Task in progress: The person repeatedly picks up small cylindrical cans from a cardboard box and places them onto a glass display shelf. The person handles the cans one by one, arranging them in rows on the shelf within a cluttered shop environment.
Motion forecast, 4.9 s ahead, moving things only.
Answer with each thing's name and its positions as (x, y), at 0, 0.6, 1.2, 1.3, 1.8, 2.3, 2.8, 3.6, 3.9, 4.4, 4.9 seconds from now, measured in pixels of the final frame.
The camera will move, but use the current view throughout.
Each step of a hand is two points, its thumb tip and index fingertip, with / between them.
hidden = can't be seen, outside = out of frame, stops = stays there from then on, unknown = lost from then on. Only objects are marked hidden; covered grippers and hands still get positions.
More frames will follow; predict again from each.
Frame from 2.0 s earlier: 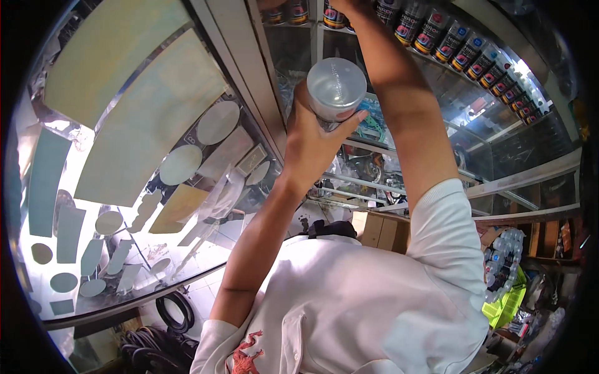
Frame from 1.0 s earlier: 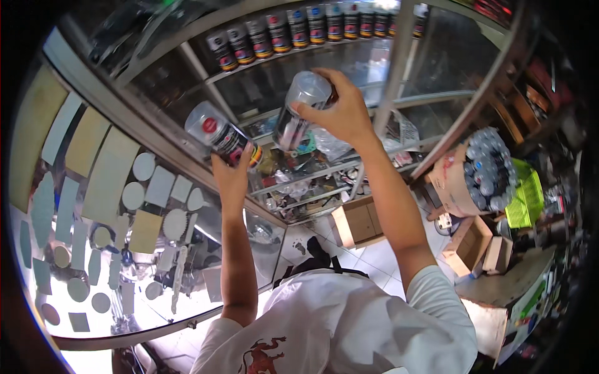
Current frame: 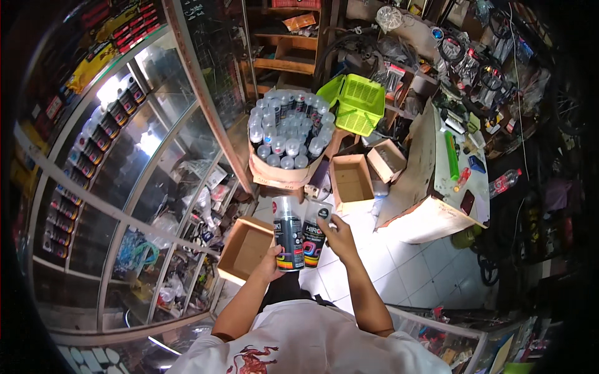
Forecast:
black spray can with red cap sticker: (288, 234) (282, 163) (280, 131) (282, 130) (288, 135) (307, 124) (305, 107) hidden hidden hidden hidden
black spray can with dark cap sticker: (314, 234) (313, 155) (309, 109) (306, 106) (294, 103) (294, 104) (294, 104) hidden hidden hidden hidden
left hand: (277, 245)/(296, 238) (281, 175)/(284, 172) (290, 139)/(282, 137) (292, 136)/(283, 135) (302, 138)/(291, 138) (318, 129)/(306, 131) (314, 127)/(301, 121) (288, 184)/(275, 186) (278, 263)/(268, 270) (311, 304)/(313, 312) (220, 324)/(217, 329)
right hand: (317, 221)/(321, 219) (311, 164)/(322, 154) (306, 115)/(315, 108) (302, 114)/(311, 105) (290, 111)/(298, 102) (309, 120)/(306, 115) (305, 113)/(306, 99) (292, 181)/(288, 177) (303, 242)/(294, 235) (266, 255)/(261, 249) (74, 260)/(68, 246)

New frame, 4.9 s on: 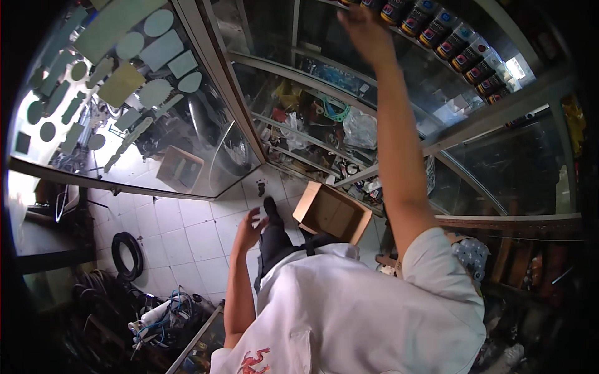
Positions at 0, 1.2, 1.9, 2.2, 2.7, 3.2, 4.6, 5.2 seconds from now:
black spray can with black 248 sticker: hidden (295, 13) (233, 65) (238, 61) (281, 177) (356, 296) (451, 289) (453, 294)
black spray can with clear cap: hidden hidden outside outside (372, 184) (310, 321) (460, 290) (461, 286)
left hand: (268, 220)/(258, 209) (305, 37)/(282, 10) (250, 85)/(244, 61) (250, 79)/(250, 56) (284, 208)/(298, 159) (344, 310)/(365, 289) (446, 300)/(455, 282) (447, 297)/(459, 288)
right hand: (336, 21)/(351, 9) outside outside outside (347, 204)/(403, 191) (306, 316)/(317, 327) (458, 291)/(467, 292) (452, 308)/(462, 308)

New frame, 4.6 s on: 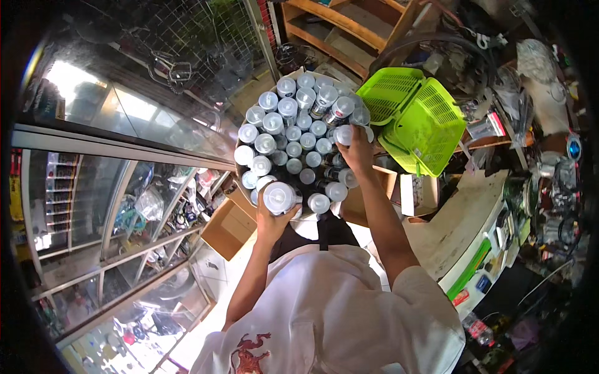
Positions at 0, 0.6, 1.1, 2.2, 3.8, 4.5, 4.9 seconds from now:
black spray can with black 248 sticker: (280, 198) (342, 149) (344, 147) hidden hidden hidden hidden
left hand: (298, 207)/(274, 186) (341, 163)/(335, 141) (338, 162)/(328, 141) (272, 271)/(267, 265) (146, 312)/(140, 307) (77, 272)/(71, 267) (56, 215)/(43, 212)
right hand: (339, 144)/(353, 125) (358, 166)/(372, 146) (357, 188)/(369, 171) (326, 233)/(330, 222) (57, 217)/(49, 207) (61, 232)/(53, 217) (83, 259)/(75, 248)

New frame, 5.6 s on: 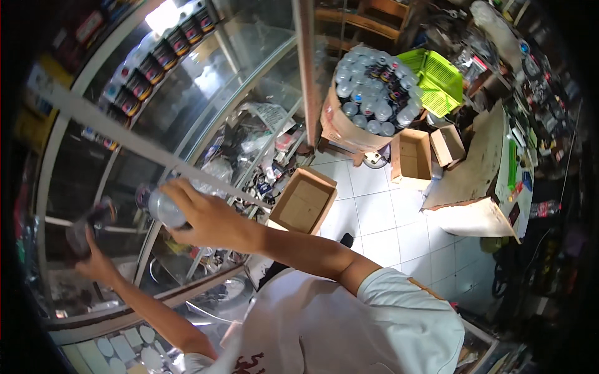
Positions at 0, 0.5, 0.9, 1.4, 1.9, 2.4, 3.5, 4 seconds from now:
black spray can with clear cap: (163, 204) (350, 214) (424, 191) (421, 93) (399, 99) (402, 97) hidden hidden
black spray can with clear cap: (91, 227) (279, 230) (399, 185) (394, 102) (394, 74) (402, 94) hidden hidden
left hand: (87, 229)/(69, 237) (271, 249)/(225, 230) (396, 200)/(392, 170) (398, 123)/(391, 94) (393, 94)/(385, 68) (403, 107)/(398, 90) (393, 154)/(380, 148) (350, 267)/(340, 270)
right hand: (176, 232)/(167, 188) (349, 228)/(354, 199) (420, 197)/(435, 183) (422, 97)/(432, 89) (397, 103)/(405, 94) (403, 107)/(408, 93) (386, 140)/(381, 134) (361, 217)/(353, 209)

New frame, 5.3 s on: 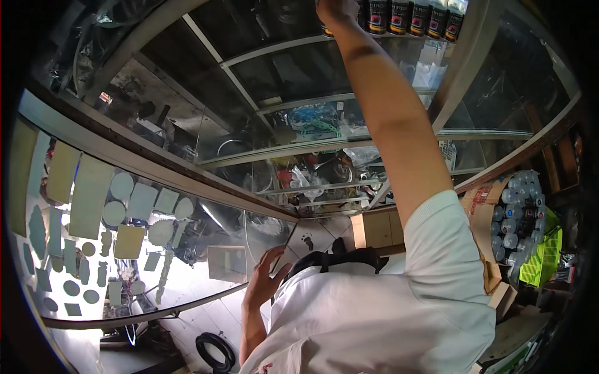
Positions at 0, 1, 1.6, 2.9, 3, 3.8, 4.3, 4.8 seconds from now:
black spray can with blue cap sticker: (329, 22) (238, 161) (220, 221) (451, 308) (463, 309) (517, 233) (532, 214) (531, 210)
black spray can with clear cap: hidden hidden hidden (469, 328) (485, 320) (526, 249) (532, 246) (531, 247)
left hand: (292, 266)/(285, 247) (275, 173)/(253, 144) (245, 234)/(221, 202) (445, 333)/(458, 307) (457, 334)/(470, 309) (521, 257)/(523, 230) (537, 231)/(537, 210) (534, 222)/(537, 198)
right hand: outside (336, 5)/outside (350, 2)/outside (464, 325)/(478, 322) (484, 319)/(495, 317) (523, 250)/(534, 246) (510, 248)/(522, 240) (512, 253)/(521, 243)

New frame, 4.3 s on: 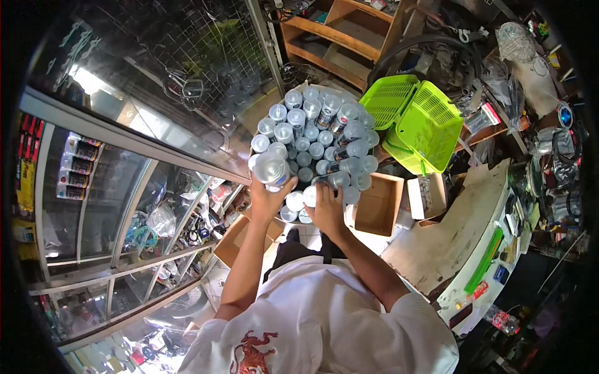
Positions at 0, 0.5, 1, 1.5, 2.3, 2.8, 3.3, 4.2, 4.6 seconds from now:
black spray can with blue cap sticker: (272, 171) (304, 141) (305, 146) (322, 173) (302, 182) (308, 177) (320, 174) hidden hidden
left hand: (294, 181)/(272, 163) (318, 151)/(295, 128) (319, 155)/(295, 134) (332, 176)/(308, 164) (318, 182)/(289, 174) (323, 179)/(296, 169) (328, 187)/(307, 169) (319, 180)/(312, 179) (304, 204)/(300, 197)
right hand: (306, 206)/(318, 184) (317, 206)/(327, 181) (332, 197)/(333, 172) (348, 194)/(338, 175) (341, 193)/(332, 168) (339, 197)/(335, 173) (322, 191)/(315, 158) (297, 147)/(313, 118) (303, 156)/(318, 129)

